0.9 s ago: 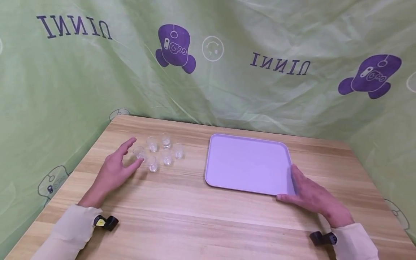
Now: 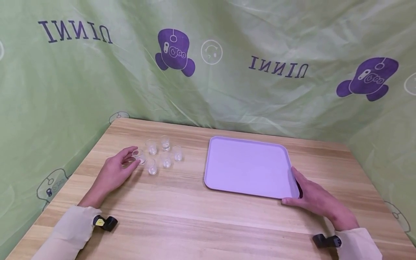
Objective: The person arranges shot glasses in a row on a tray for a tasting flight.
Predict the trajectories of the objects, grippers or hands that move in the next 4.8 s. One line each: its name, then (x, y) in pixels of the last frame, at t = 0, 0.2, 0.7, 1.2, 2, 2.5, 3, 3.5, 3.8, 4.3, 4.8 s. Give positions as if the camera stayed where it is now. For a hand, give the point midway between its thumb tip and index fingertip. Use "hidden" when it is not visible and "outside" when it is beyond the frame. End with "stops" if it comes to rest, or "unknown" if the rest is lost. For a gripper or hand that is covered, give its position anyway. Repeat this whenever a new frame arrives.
clear shot glass: (139, 157) (139, 157) (139, 156) (139, 157) (141, 151) (157, 153) (176, 158) (195, 165) (205, 168) (227, 168) (244, 168)
left hand: (137, 154) (137, 154) (138, 154) (137, 154) (141, 148) (156, 151) (177, 160) (196, 167) (206, 170) (228, 170) (244, 170)

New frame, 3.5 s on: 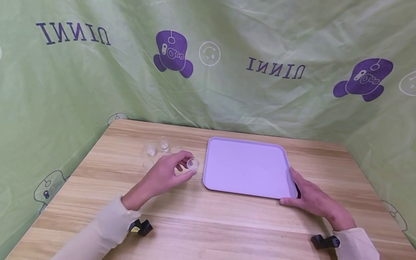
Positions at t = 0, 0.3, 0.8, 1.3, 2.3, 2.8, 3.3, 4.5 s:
clear shot glass: (193, 165) (203, 168) (226, 168) (242, 168) (265, 165) (271, 163) (276, 163) (277, 162)
left hand: (194, 168) (204, 171) (226, 171) (243, 170) (266, 167) (272, 163) (278, 162) (279, 162)

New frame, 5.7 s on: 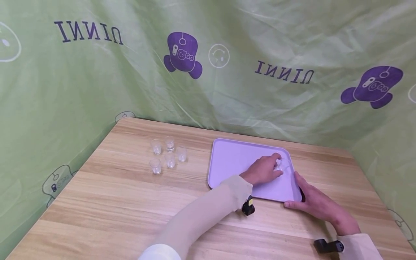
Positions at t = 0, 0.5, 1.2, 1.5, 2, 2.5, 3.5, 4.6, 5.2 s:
left hand: (283, 166) (282, 165) (273, 163) (255, 162) (230, 163) (195, 158) (159, 160) (158, 161) (157, 163)

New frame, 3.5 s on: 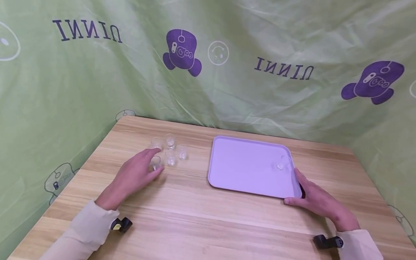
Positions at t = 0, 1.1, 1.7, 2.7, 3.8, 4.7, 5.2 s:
clear shot glass: (156, 164) (155, 162) (154, 162) (154, 160) (185, 162) (215, 162) (233, 164)
left hand: (159, 158) (158, 159) (157, 161) (158, 161) (189, 164) (219, 164) (238, 166)

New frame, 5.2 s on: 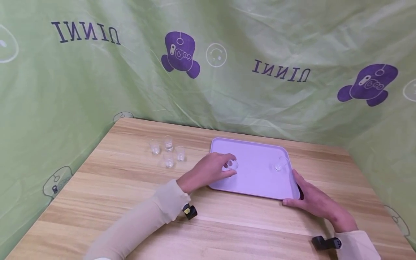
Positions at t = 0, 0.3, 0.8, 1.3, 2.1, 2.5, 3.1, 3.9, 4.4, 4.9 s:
clear shot glass: (232, 165) (244, 165) (255, 163) (265, 163) (269, 161) stops
left hand: (236, 167) (248, 166) (259, 165) (269, 165) (272, 161) (272, 161) (269, 167) (270, 167) (271, 167) (273, 165)

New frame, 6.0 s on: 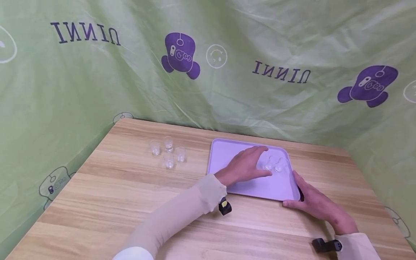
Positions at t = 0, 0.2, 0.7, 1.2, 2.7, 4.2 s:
left hand: (271, 162) (270, 164) (257, 169) (238, 170) (178, 150) (170, 156)

